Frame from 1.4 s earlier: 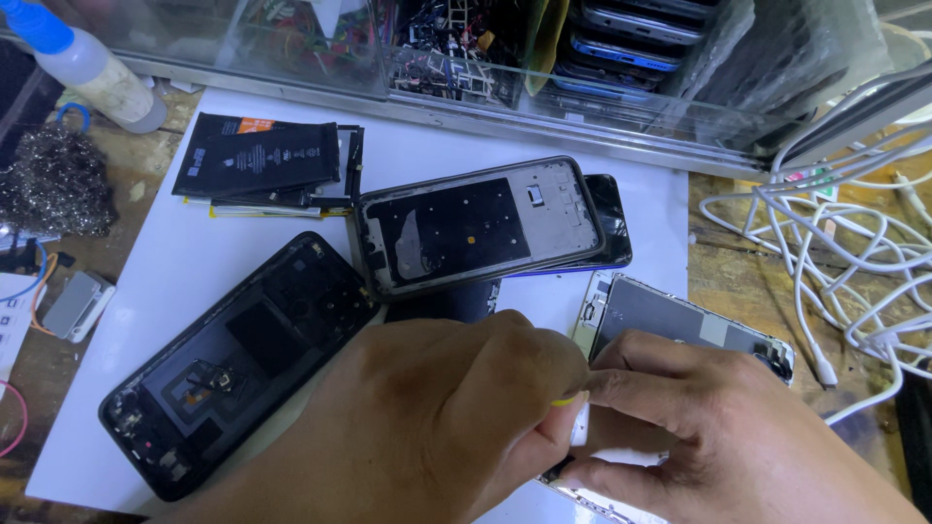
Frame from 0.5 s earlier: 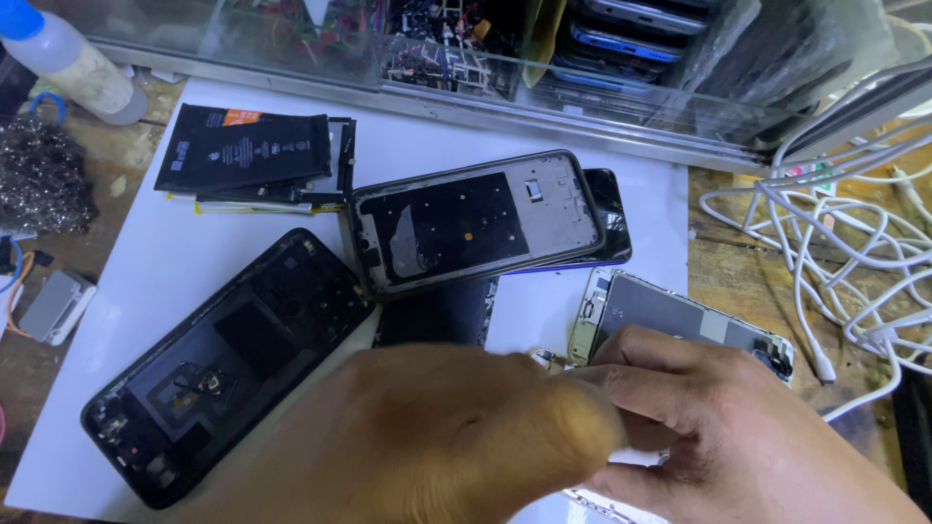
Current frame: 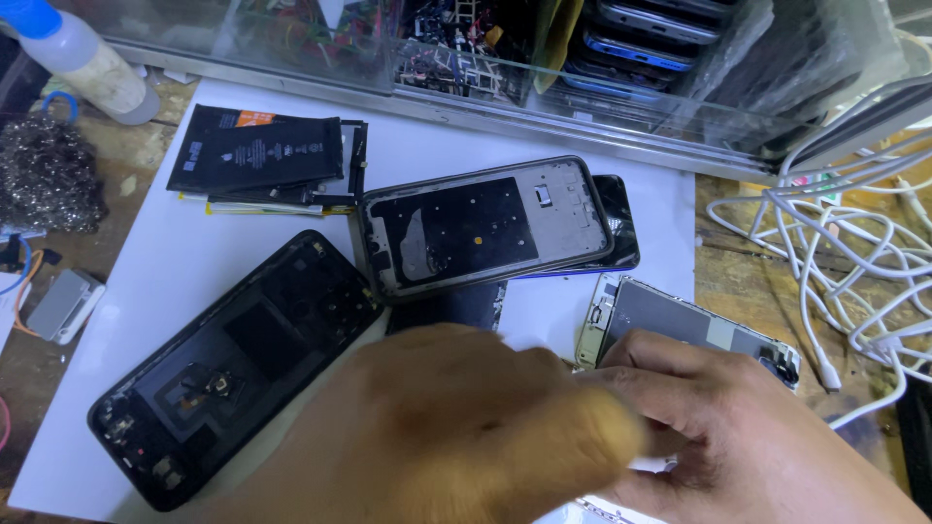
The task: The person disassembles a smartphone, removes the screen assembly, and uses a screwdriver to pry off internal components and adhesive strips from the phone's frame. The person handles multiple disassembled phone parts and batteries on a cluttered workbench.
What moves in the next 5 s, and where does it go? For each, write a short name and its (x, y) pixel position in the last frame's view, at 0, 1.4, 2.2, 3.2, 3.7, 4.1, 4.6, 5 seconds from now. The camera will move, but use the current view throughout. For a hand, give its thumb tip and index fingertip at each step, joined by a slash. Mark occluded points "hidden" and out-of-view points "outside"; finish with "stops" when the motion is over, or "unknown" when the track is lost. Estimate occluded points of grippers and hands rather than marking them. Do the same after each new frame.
open phone frame with silver-white interior: (623, 488) (611, 472) (604, 471) (631, 468) (612, 458) (627, 466) (616, 453) (623, 456)
left hand: (583, 519)/(570, 454) (575, 456)/(574, 398) (599, 405)/(532, 332) (537, 501)/(571, 437) (586, 510)/(559, 460) (609, 498)/(628, 441) (595, 425)/(554, 378) (577, 484)/(547, 436)
right hand: (602, 482)/(576, 406) (588, 474)/(587, 412) (595, 450)/(585, 428) (595, 479)/(578, 398) (597, 468)/(569, 384) (590, 483)/(589, 409) (592, 485)/(597, 411) (592, 486)/(588, 404)

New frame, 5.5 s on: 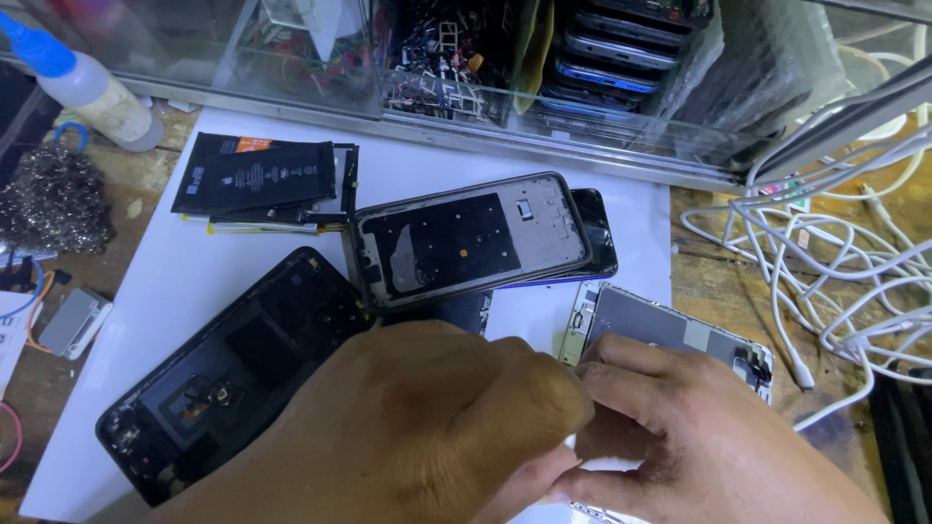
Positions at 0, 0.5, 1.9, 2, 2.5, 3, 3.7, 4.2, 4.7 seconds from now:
open phone frame with silver-white interior: (600, 467) (598, 465) (601, 472) (601, 473) (629, 497) (618, 488) stops
left hand: (564, 475)/(531, 425) (557, 451)/(545, 381) (557, 459)/(554, 397) (551, 465)/(552, 399) outside/(569, 492) outside/(561, 474) (567, 507)/(566, 459) (566, 511)/(535, 465) (567, 505)/(540, 454)
right hand: (574, 490)/(583, 419) (574, 488)/(567, 407) (587, 435)/(579, 405) (587, 434)/(580, 403) (595, 435)/(559, 390) (598, 429)/(564, 388) (589, 433)/(567, 393) stops

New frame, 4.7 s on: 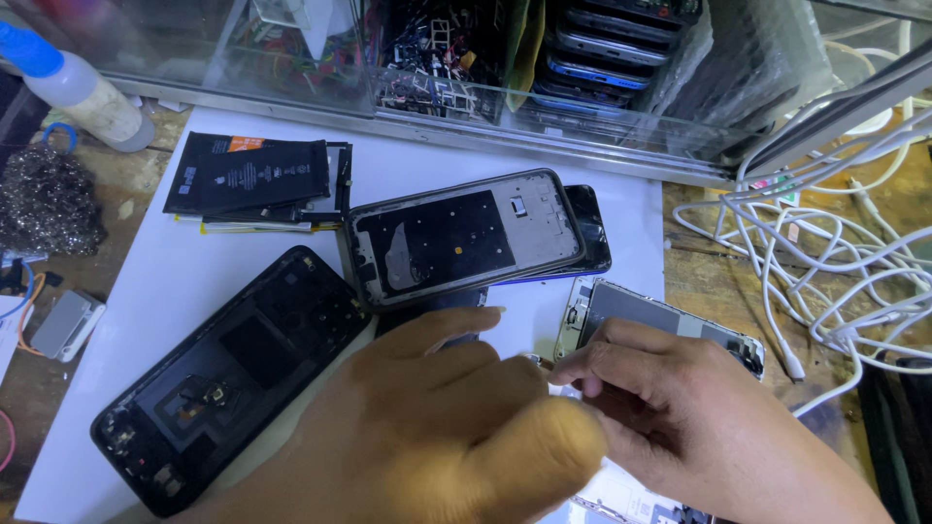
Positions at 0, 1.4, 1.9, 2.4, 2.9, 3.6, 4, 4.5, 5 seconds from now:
orange screwdriver with yellow cap: hidden (538, 453) hidden hidden hidden hidden hidden (533, 488) (527, 428)
open phone frame with silver-white interior: (615, 480) (602, 470) (601, 467) (611, 474) (607, 468) (608, 469) (607, 466) (606, 464) (604, 476)
left hand: (560, 499)/(534, 448) (548, 484)/(536, 423) (536, 478)/(525, 443) outside/(536, 488) outside/(593, 486) (549, 518)/(582, 487) outside/(552, 487) (560, 487)/(520, 478) (574, 451)/(497, 411)
right hand: (585, 428)/(562, 386) (577, 436)/(572, 420) (584, 427)/(573, 407) (584, 420)/(577, 402) (576, 416)/(575, 403) (579, 417)/(571, 402) (574, 418)/(570, 403) (581, 424)/(574, 403) (583, 446)/(564, 430)

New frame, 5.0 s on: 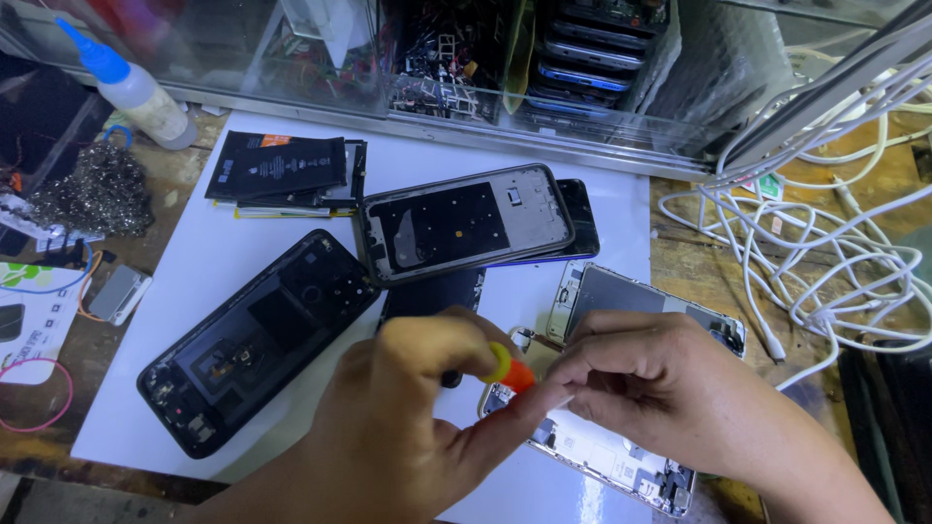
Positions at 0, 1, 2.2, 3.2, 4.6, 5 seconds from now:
orange screwdriver with yellow cap: (510, 371) (509, 431) (539, 413) hidden hidden hidden
open phone frame with silver-white interior: (590, 435) (594, 428) (603, 435) (609, 424) (639, 463) (620, 449)
left hand: (555, 399)/(480, 349) (514, 482)/(499, 452) (557, 435)/(515, 399) (567, 465)/(564, 447) (575, 432)/(566, 403) (566, 447)/(575, 392)
right hand: (571, 409)/(553, 394) (577, 397)/(565, 382) (580, 397)/(570, 383) (583, 348)/(567, 347) (591, 392)/(578, 373) (607, 394)/(578, 372)

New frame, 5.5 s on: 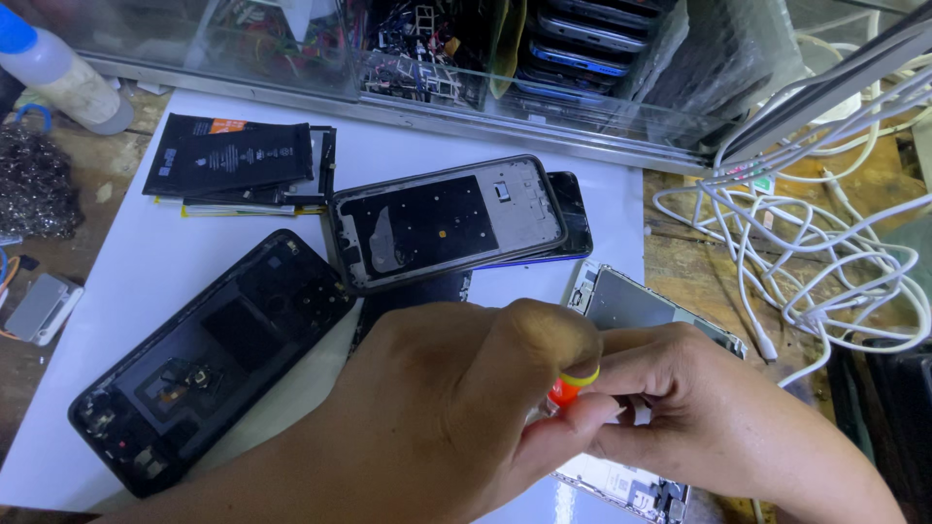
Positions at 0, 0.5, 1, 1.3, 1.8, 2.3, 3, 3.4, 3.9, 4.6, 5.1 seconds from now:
orange screwdriver with yellow cap: (566, 387) hidden hidden hidden (618, 515) hidden hidden (562, 501) (585, 490) (625, 471) (546, 362)
open phone frame with silver-white interior: (609, 466) (647, 495) (648, 489) (658, 494) (596, 438) (590, 446) (645, 491) (608, 464) (658, 493) (636, 483) (584, 458)
left hand: (600, 418)/(568, 346) (597, 504)/(591, 463) (598, 500)/(584, 461) (601, 504)/(600, 468) outside/(564, 507) outside/(550, 510) outside/(597, 503) (596, 523)/(559, 468) (581, 521)/(605, 497) outside/(606, 449) (582, 409)/(539, 316)
right hand: (582, 451)/(562, 418) (595, 451)/(563, 397) (594, 447)/(553, 398) (598, 426)/(563, 391) (585, 423)/(558, 399) (582, 427)/(554, 405) (585, 425)/(560, 401) (584, 421)/(559, 404) (588, 422)/(565, 396) (597, 441)/(563, 399) (581, 443)/(551, 414)

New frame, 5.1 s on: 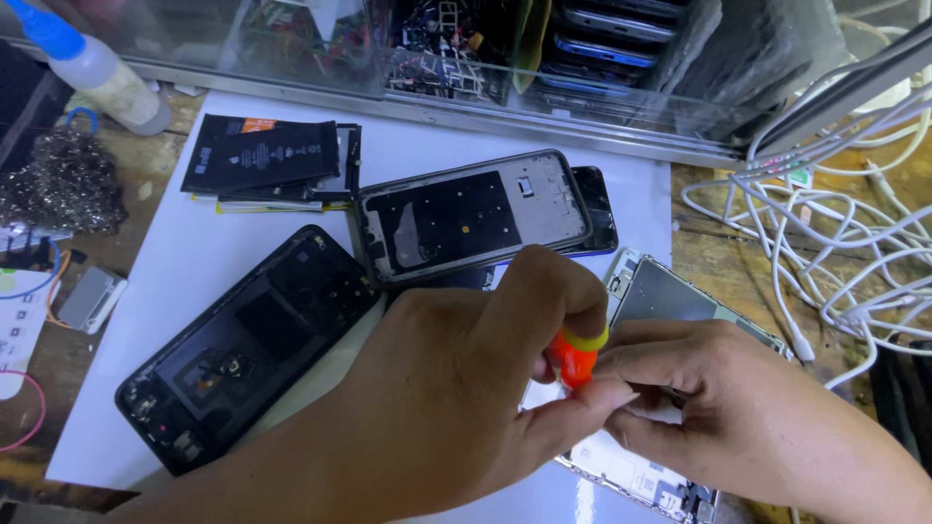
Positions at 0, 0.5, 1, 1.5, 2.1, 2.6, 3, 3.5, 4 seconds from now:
orange screwdriver with yellow cap: (577, 357) (569, 343) (576, 373) (593, 405) (592, 408) (592, 406) (601, 421) (572, 365) (544, 313)
open phone frame with silver-white interior: (612, 454) (604, 454) (621, 454) (642, 454) (649, 448) (650, 445) (656, 447) (558, 355) (598, 423)
left hand: (613, 405)/(571, 310) (617, 394)/(560, 290) (621, 417)/(584, 328) (630, 452)/(605, 361) (636, 449)/(602, 365) (625, 452)/(602, 364) (608, 470)/(604, 399) (602, 491)/(599, 452) (587, 337)/(552, 258)
right hand: (609, 440)/(578, 410) (594, 432)/(573, 406) (624, 452)/(603, 438) (627, 482)/(599, 478) (623, 473)/(601, 471) (624, 471)/(603, 463) (620, 471)/(615, 464) (642, 469)/(632, 429) (598, 472)/(575, 447)

